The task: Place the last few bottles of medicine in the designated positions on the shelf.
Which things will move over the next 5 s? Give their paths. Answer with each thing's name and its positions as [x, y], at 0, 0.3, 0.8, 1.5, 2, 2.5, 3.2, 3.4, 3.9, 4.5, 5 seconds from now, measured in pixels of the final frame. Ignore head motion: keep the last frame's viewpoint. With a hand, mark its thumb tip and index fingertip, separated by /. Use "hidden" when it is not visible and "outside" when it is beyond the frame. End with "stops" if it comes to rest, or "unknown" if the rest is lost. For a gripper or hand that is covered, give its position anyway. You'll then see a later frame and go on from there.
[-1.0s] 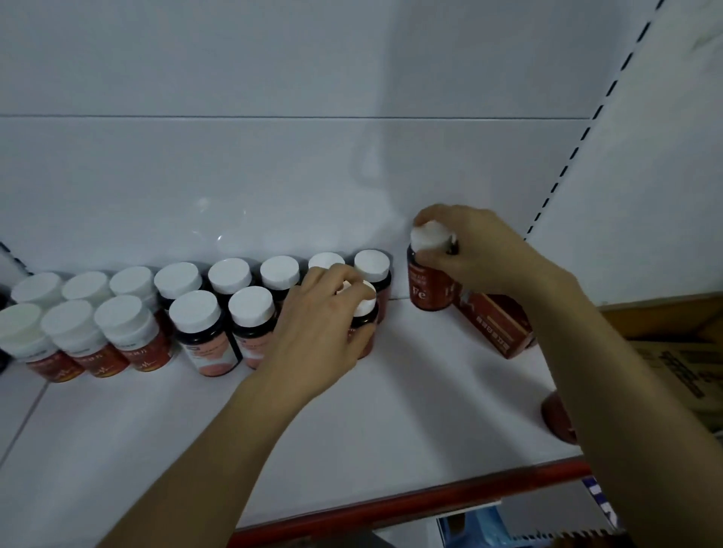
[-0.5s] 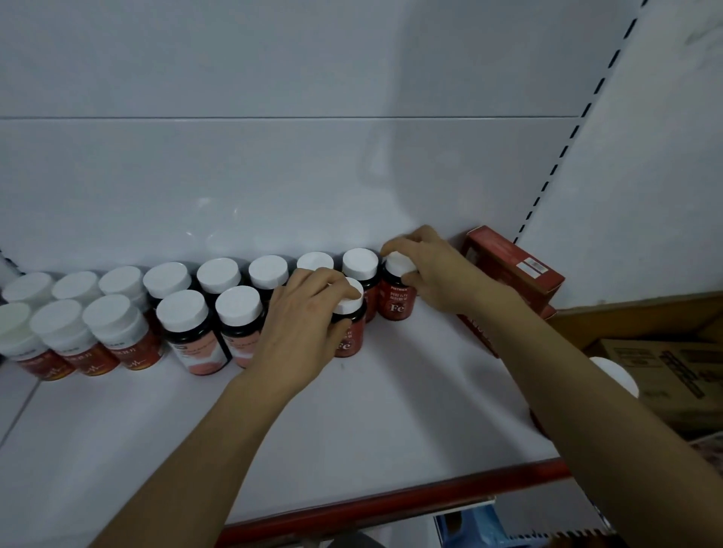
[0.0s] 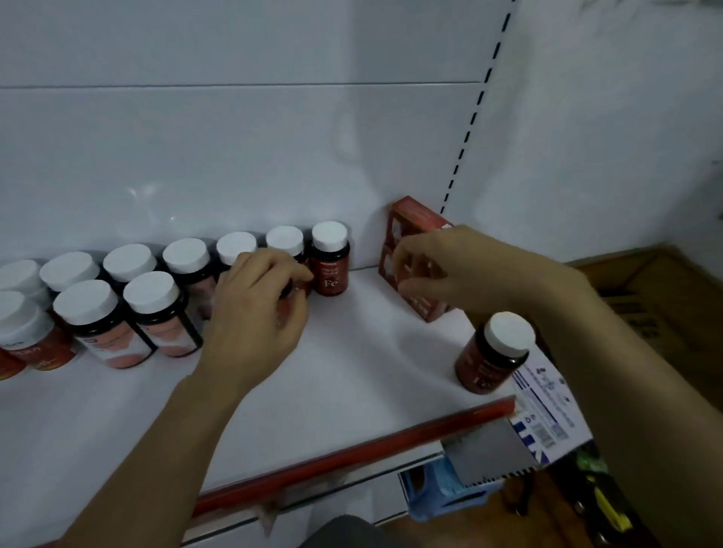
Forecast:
red Fe bottle with white cap: [493, 355] [495, 359] [346, 296] [313, 287] [317, 280] stops
red Fe bottle with white cap: [285, 301] [272, 293] stops
red medicine box: [416, 229] [416, 229] [416, 229] [416, 229] [416, 229] [507, 222] [444, 222] [388, 236] [381, 220] stops
red medicine box: [411, 287] [411, 287] [411, 287] [411, 287] [411, 287] [431, 290] [420, 309] [402, 324] [397, 332] [382, 331] [368, 330]
red medicine box: [465, 282] [465, 282] [465, 282] [465, 282] [464, 277] [463, 272] [417, 255] [398, 265] [415, 277] [445, 281] [427, 267]
left hand: [298, 293]/[306, 279] [361, 370]/[365, 350] [281, 319]/[289, 307] [263, 305]/[268, 277] [269, 283]/[276, 262] [420, 303]/[463, 249] [443, 299]/[390, 251] [423, 311]/[366, 262] [406, 303]/[362, 266] [391, 306]/[368, 284] [375, 303]/[355, 287]
right hand: [399, 283]/[396, 270] [492, 357]/[470, 323] [348, 285]/[341, 249] [318, 285]/[310, 259] [432, 230]/[469, 197] [537, 221]/[532, 223] [444, 242]/[439, 225] [389, 269]/[391, 242] [425, 257]/[401, 256] [450, 292]/[458, 259] [438, 277]/[429, 259]

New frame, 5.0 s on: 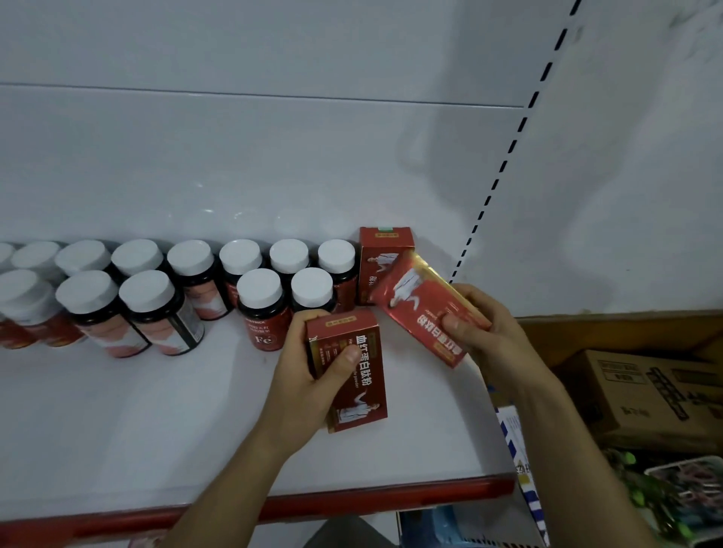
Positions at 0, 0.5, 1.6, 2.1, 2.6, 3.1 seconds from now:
red Fe bottle with white cap: [313, 297] [313, 297] [316, 309] [322, 311] [325, 305] [316, 308]
red medicine box: [349, 369] [335, 374] [412, 307] [385, 310] stops
red medicine box: [429, 308] [399, 304] [384, 264] stops
left hand: [356, 344]/[341, 321] [344, 350]/[329, 322] [329, 290]/[329, 257] [323, 310]/[328, 266] [322, 312]/[324, 272] [326, 307]/[318, 256]
right hand: [440, 321]/[437, 297] [398, 324]/[406, 294] [435, 295]/[432, 258] [401, 311]/[398, 265] [377, 328]/[401, 272] [380, 324]/[426, 261]

